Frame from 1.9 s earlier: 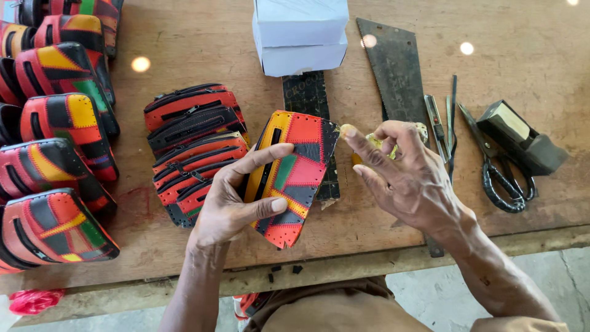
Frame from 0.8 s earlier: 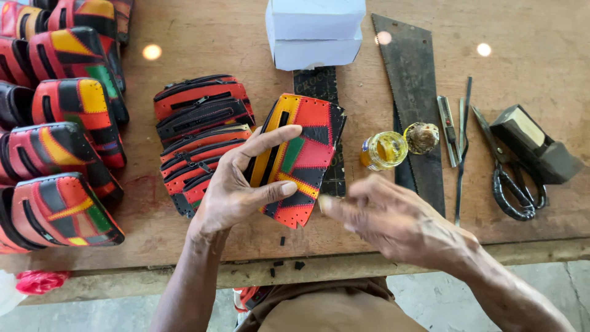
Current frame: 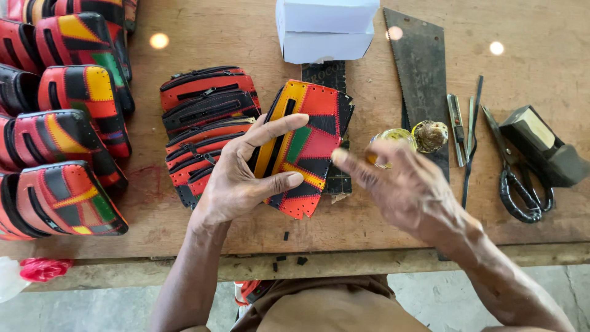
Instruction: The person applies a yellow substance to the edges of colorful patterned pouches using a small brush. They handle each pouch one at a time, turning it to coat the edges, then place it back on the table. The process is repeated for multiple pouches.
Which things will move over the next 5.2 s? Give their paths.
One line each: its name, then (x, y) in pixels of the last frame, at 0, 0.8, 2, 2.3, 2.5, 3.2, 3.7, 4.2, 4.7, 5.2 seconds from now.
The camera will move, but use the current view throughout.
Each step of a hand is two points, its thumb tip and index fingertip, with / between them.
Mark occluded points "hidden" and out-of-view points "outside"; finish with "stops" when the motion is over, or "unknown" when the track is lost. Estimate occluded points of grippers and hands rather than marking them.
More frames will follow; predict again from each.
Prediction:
patchwork leather pouch with yellow zipper band: (303, 146) (304, 146) (282, 128) (262, 121) (278, 153) (304, 173) (300, 181) (300, 181) (297, 175) (293, 165)
left hand: (306, 185)/(304, 121) (306, 187)/(304, 121) (293, 158)/(272, 92) (257, 138)/(244, 116) (259, 147)/(253, 140) (306, 208)/(310, 177) (296, 222)/(309, 182) (299, 224)/(310, 184) (294, 218)/(306, 175) (297, 201)/(306, 165)
right hand: (364, 180)/(339, 146) (370, 162)/(354, 143) (354, 217)/(342, 184) (414, 188)/(410, 150) (399, 182)/(394, 145) (386, 186)/(444, 121) (362, 222)/(366, 144) (356, 225)/(350, 160) (353, 240)/(342, 173) (348, 228)/(328, 205)

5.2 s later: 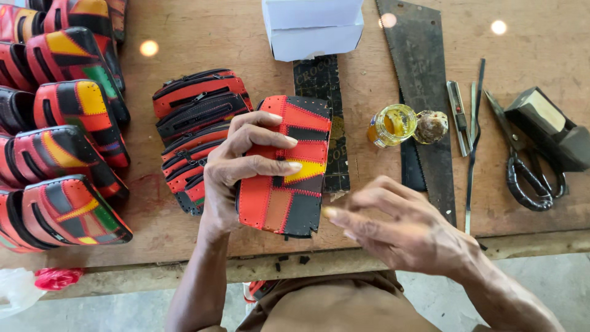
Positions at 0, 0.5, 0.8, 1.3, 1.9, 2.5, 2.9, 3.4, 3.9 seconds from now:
patchwork leather pouch with yellow zipper band: (285, 166) (289, 155) (297, 162) (294, 160) (291, 154) (282, 150) (287, 166) (270, 128) (301, 137)
left hand: (291, 203)/(297, 166) (293, 201)/(300, 164) (302, 208)/(308, 176) (295, 210)/(304, 176) (299, 199)/(303, 170) (293, 191)/(292, 166) (287, 219)/(294, 184) (247, 133)/(258, 117) (298, 153)/(296, 125)
right hand: (347, 227)/(322, 206) (403, 184)/(405, 145) (392, 166)/(395, 124) (427, 170)/(450, 119) (351, 222)/(334, 172) (347, 237)/(331, 209) (379, 201)/(386, 140) (366, 190)/(389, 119) (360, 205)/(382, 137)

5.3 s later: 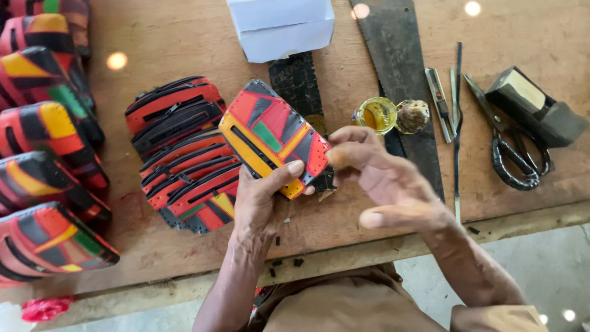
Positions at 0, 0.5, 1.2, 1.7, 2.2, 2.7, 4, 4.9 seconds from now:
patchwork leather pouch with yellow zipper band: (275, 138) (292, 133) (289, 133) (290, 136) (290, 136) (285, 131) (288, 136) (272, 132)
left hand: (297, 163)/(292, 138) (288, 159)/(289, 132) (295, 150)/(295, 132) (303, 152)/(300, 126) (303, 151)/(299, 127) (299, 146)/(295, 125) (300, 148)/(293, 125) (304, 160)/(291, 137)
right hand: (372, 223)/(338, 166) (378, 166)/(376, 123) (400, 158)/(401, 114) (384, 189)/(400, 132) (343, 206)/(352, 122) (336, 188)/(327, 153) (359, 158)/(353, 131) (373, 164)/(359, 140)

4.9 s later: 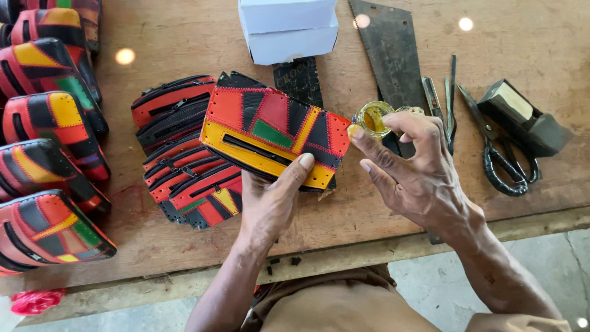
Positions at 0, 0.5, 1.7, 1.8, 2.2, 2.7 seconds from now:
right hand: (370, 165)/(359, 139) (377, 156)/(358, 142) (367, 172)/(338, 165) (360, 179)/(333, 174) (370, 176)/(340, 167) (360, 191)/(329, 182)

